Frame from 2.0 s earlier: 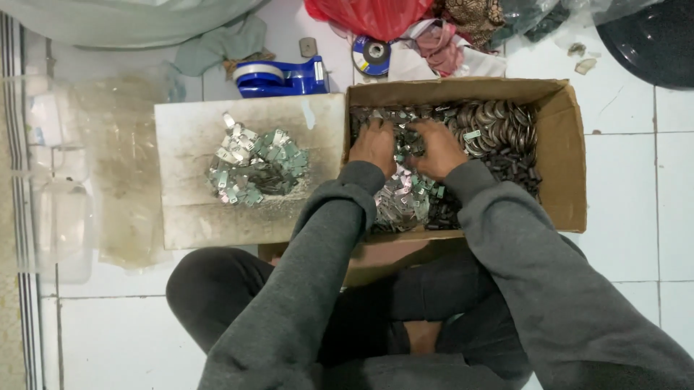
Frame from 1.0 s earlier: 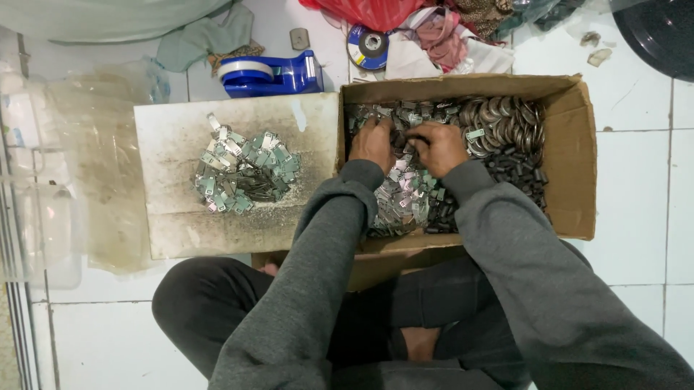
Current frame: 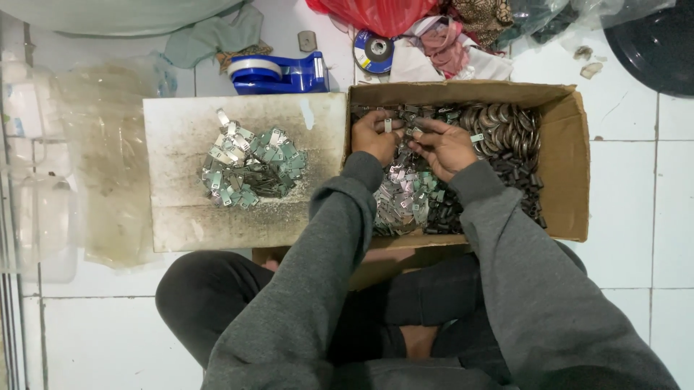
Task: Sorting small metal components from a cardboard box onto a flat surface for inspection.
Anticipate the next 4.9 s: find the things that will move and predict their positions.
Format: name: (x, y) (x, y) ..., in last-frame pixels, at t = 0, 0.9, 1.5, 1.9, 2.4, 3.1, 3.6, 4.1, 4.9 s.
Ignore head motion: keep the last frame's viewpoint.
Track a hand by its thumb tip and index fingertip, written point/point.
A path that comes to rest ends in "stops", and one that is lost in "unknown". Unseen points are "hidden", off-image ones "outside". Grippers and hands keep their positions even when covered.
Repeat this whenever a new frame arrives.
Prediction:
pile of small metal plates: (254, 165) (254, 165) (254, 165) (255, 168) (253, 169) (268, 170) (265, 171) (265, 163) (254, 163)
handful of small metal plates: (403, 131) (320, 118) (252, 145) hidden hidden hidden hidden hidden hidden
left hand: (404, 132)/(391, 114) (317, 117)/(302, 96) (249, 151)/(241, 123) (247, 169)/(204, 99) (253, 203)/(234, 124) (265, 171)/(250, 126) (272, 216)/(234, 128) (264, 219)/(212, 120) (392, 166)/(391, 137)
right hand: (416, 136)/(416, 122) (327, 118)/(329, 101) (259, 146)/(250, 135) (258, 165)/(262, 114) (246, 209)/(229, 133) (239, 191)/(234, 139) (251, 192)/(235, 140) (311, 166)/(316, 92) (411, 174)/(400, 132)

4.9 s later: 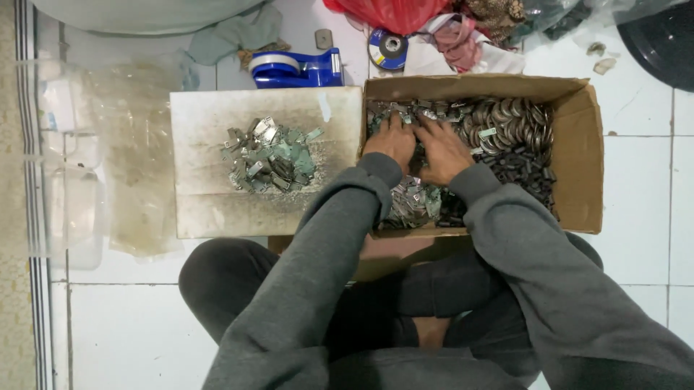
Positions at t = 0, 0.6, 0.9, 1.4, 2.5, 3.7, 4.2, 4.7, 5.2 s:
handful of small metal plates: (418, 146) (416, 148) (420, 145) (426, 139) (425, 129) (423, 119) (330, 122) (277, 145) hidden
left hand: (403, 162)/(402, 133) (403, 149)/(404, 137) (409, 157)/(409, 143) (411, 151)/(413, 137) (408, 120)/(406, 107) (416, 106)/(407, 97) (322, 112)/(315, 101) (272, 139)/(267, 121) (260, 184)/(229, 116)
right hand: (421, 168)/(411, 128) (421, 158)/(409, 136) (415, 150)/(413, 138) (430, 138)/(434, 126) (433, 129)/(434, 126) (438, 109)/(439, 101) (335, 114)/(338, 102) (281, 142)/(279, 131) (286, 226)/(276, 136)

